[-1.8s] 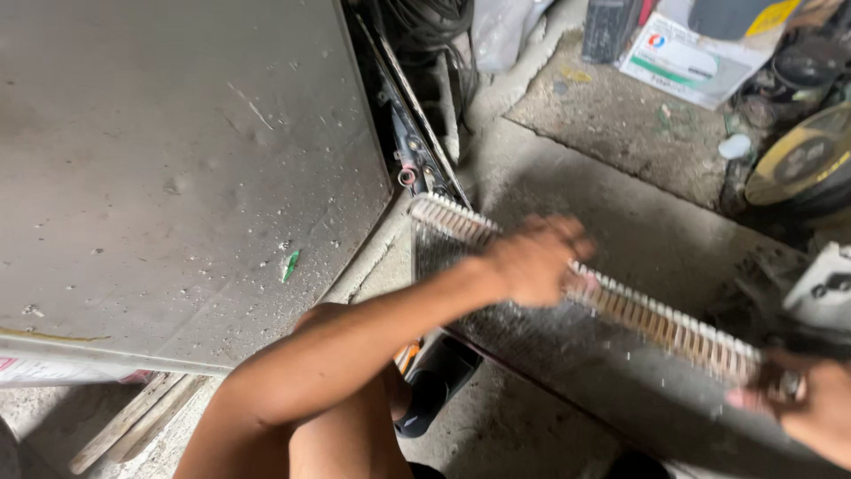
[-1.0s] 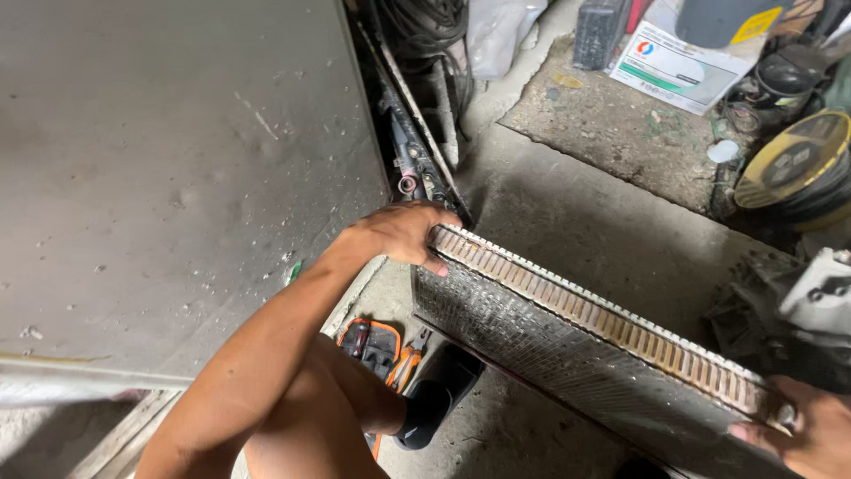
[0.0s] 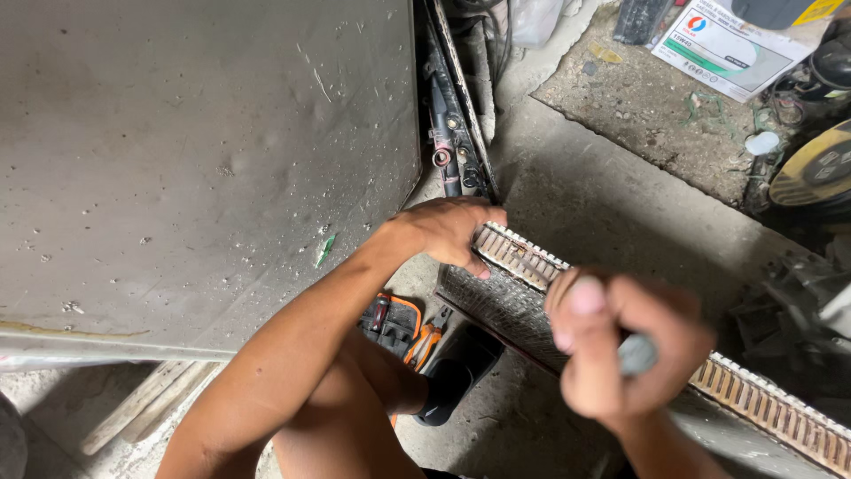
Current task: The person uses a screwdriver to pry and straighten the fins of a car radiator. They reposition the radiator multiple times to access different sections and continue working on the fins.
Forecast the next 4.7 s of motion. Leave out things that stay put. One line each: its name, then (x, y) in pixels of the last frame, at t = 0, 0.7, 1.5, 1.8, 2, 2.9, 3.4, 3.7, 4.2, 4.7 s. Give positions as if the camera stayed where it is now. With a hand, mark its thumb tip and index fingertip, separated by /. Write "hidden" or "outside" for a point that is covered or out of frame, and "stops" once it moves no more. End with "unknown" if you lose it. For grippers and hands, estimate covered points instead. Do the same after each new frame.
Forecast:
car radiator core: (691, 406) (646, 381) (637, 385) stops
screwdriver with black and red handle: (612, 335) (481, 361) (479, 345) (475, 358) (487, 347) (510, 379) (509, 361) (502, 368) (495, 385) (461, 354)
right hand: (584, 292)/(579, 340) (394, 437)/(442, 452) (400, 425)/(433, 432) (402, 438)/(431, 439) (420, 425)/(453, 439) (459, 472)/outside (461, 435)/(484, 450) (454, 449)/(477, 456) (443, 475)/(477, 474) (369, 418)/(403, 427)

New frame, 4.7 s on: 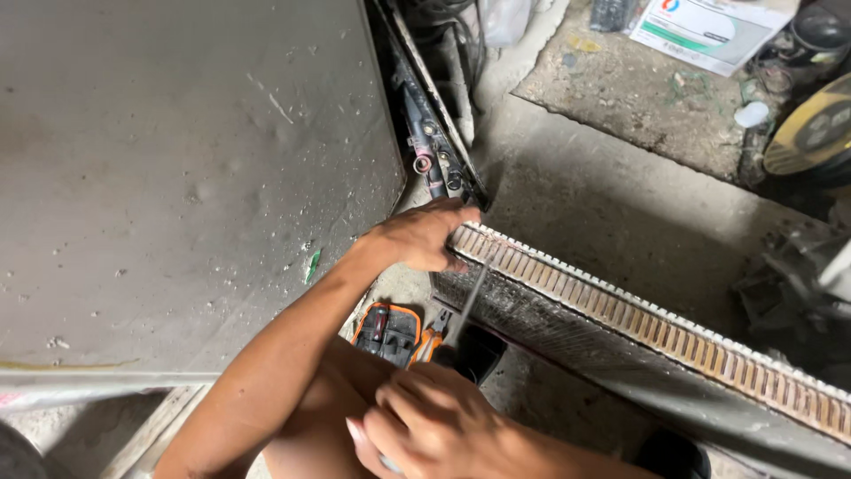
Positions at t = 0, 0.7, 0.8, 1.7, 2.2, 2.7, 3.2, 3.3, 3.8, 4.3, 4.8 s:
car radiator core: (636, 359) (635, 361) (636, 361) (637, 364) (636, 367) (634, 361) (633, 356) (630, 356) (623, 356) (614, 358) (612, 359)
screwdriver with black and red handle: (448, 350) (445, 321) (447, 325) (464, 316) (480, 328) (715, 298) (676, 294) (629, 285) (690, 313) (650, 324) (637, 329)
left hand: (461, 274)/(481, 222) (466, 278)/(483, 231) (465, 277)/(484, 230) (465, 278)/(484, 227) (467, 278)/(483, 231) (466, 277)/(483, 222) (465, 279)/(480, 233) (465, 278)/(481, 228) (459, 279)/(482, 233) (452, 284)/(479, 234) (446, 281)/(479, 232)
right hand: (365, 420)/(397, 426) (357, 375)/(382, 382) (358, 373)/(383, 386) (377, 376)/(404, 397) (431, 376)/(449, 399) (849, 286)/(831, 339) (789, 279)/(768, 330) (733, 284)/(699, 316) (826, 316)/(808, 367) (770, 320)/(746, 374) (782, 339)/(748, 379)

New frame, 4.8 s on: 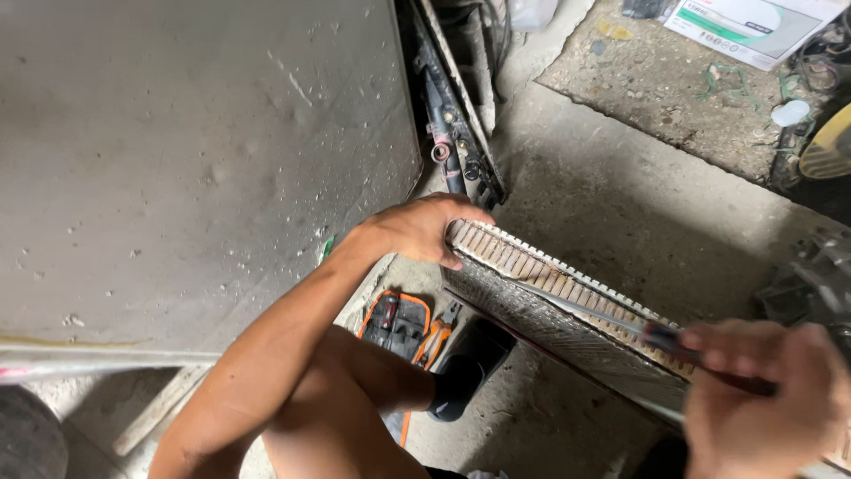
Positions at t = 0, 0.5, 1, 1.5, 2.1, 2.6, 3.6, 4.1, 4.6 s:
car radiator core: (625, 362) (611, 353) (597, 348) (583, 344) (584, 336) (587, 342) (576, 340) stops
screwdriver with black and red handle: (654, 334) (633, 324) (578, 297) (564, 248) (533, 215) (535, 173) (551, 137) (543, 128) (536, 132)
left hand: (459, 273)/(495, 225) (434, 256)/(485, 212) (445, 249)/(477, 209) (456, 239)/(483, 203) (477, 208)/(492, 202) (472, 220)/(482, 219) (460, 267)/(486, 222) stops
right hand: (811, 355)/(769, 393) (766, 331)/(736, 381) (666, 294)/(638, 334) (583, 250)/(632, 252) (546, 195)/(597, 197) (559, 119)/(597, 114) (564, 88)/(565, 97) (553, 67)/(563, 71) (543, 76)/(551, 77)

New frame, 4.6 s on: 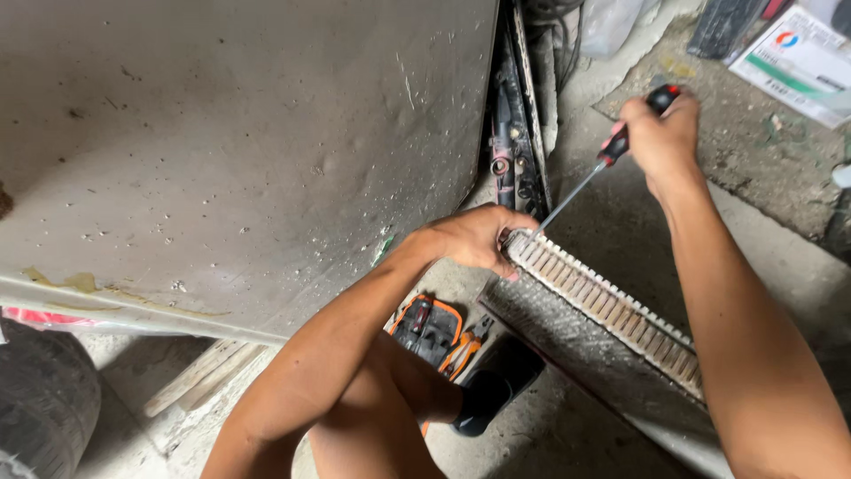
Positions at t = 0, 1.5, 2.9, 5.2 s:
car radiator core: (628, 373) (627, 375) (702, 382) outside
screwdriver with black and red handle: (609, 157) (622, 165) outside hidden
left hand: (513, 283)/(545, 241) (512, 282)/(543, 239) (496, 222)/(514, 173) (704, 185)/(686, 167)
right hand: (627, 102)/(634, 103) (652, 111)/(673, 105) outside outside

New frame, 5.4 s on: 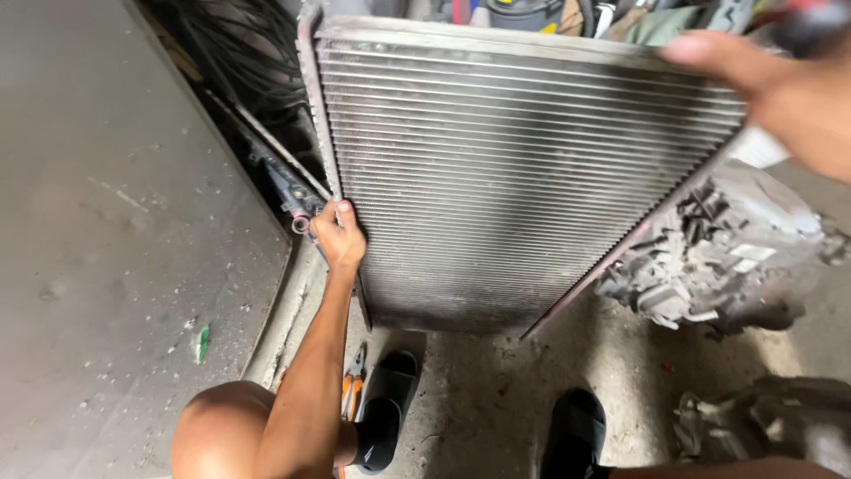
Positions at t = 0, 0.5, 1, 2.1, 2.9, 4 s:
car radiator core: (492, 193) (465, 191) (487, 205) (455, 209) hidden (392, 215)
screwdriver with black and red handle: (804, 33) (694, 203) (673, 217) (679, 190) (652, 182) (707, 183)
left hand: (347, 188)/(349, 198) (321, 201)/(325, 227) (377, 102)/(336, 59) (355, 16)/(324, 85) unknown
right hand: (691, 40)/(707, 23) (652, 125)/(654, 122) (633, 158)/(649, 175) (645, 167)/(618, 166) (638, 181)/(636, 178) (683, 168)/(669, 175)

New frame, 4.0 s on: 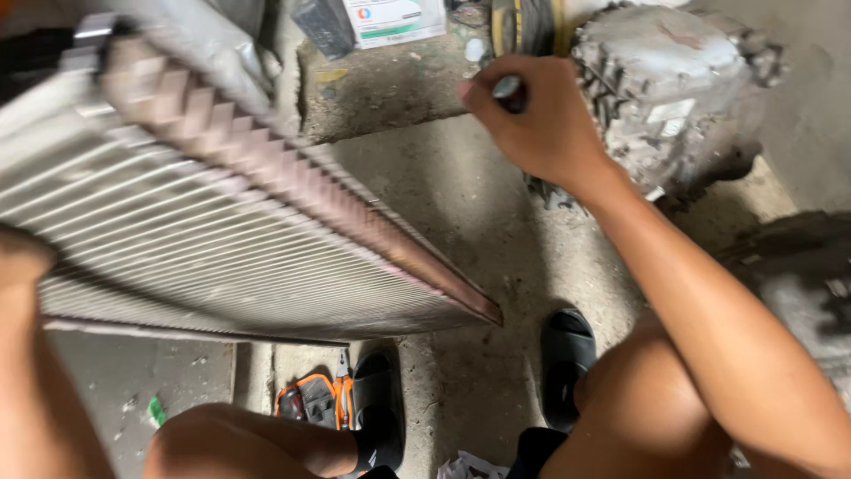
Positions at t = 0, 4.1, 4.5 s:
car radiator core: (226, 253) (349, 155) (425, 124)
screwdriver with black and red handle: (509, 94) outside outside
left hand: (1, 155)/(28, 213) (381, 172)/(330, 180) (399, 182)/(362, 183)
right hand: (472, 90)/(473, 99) outside outside

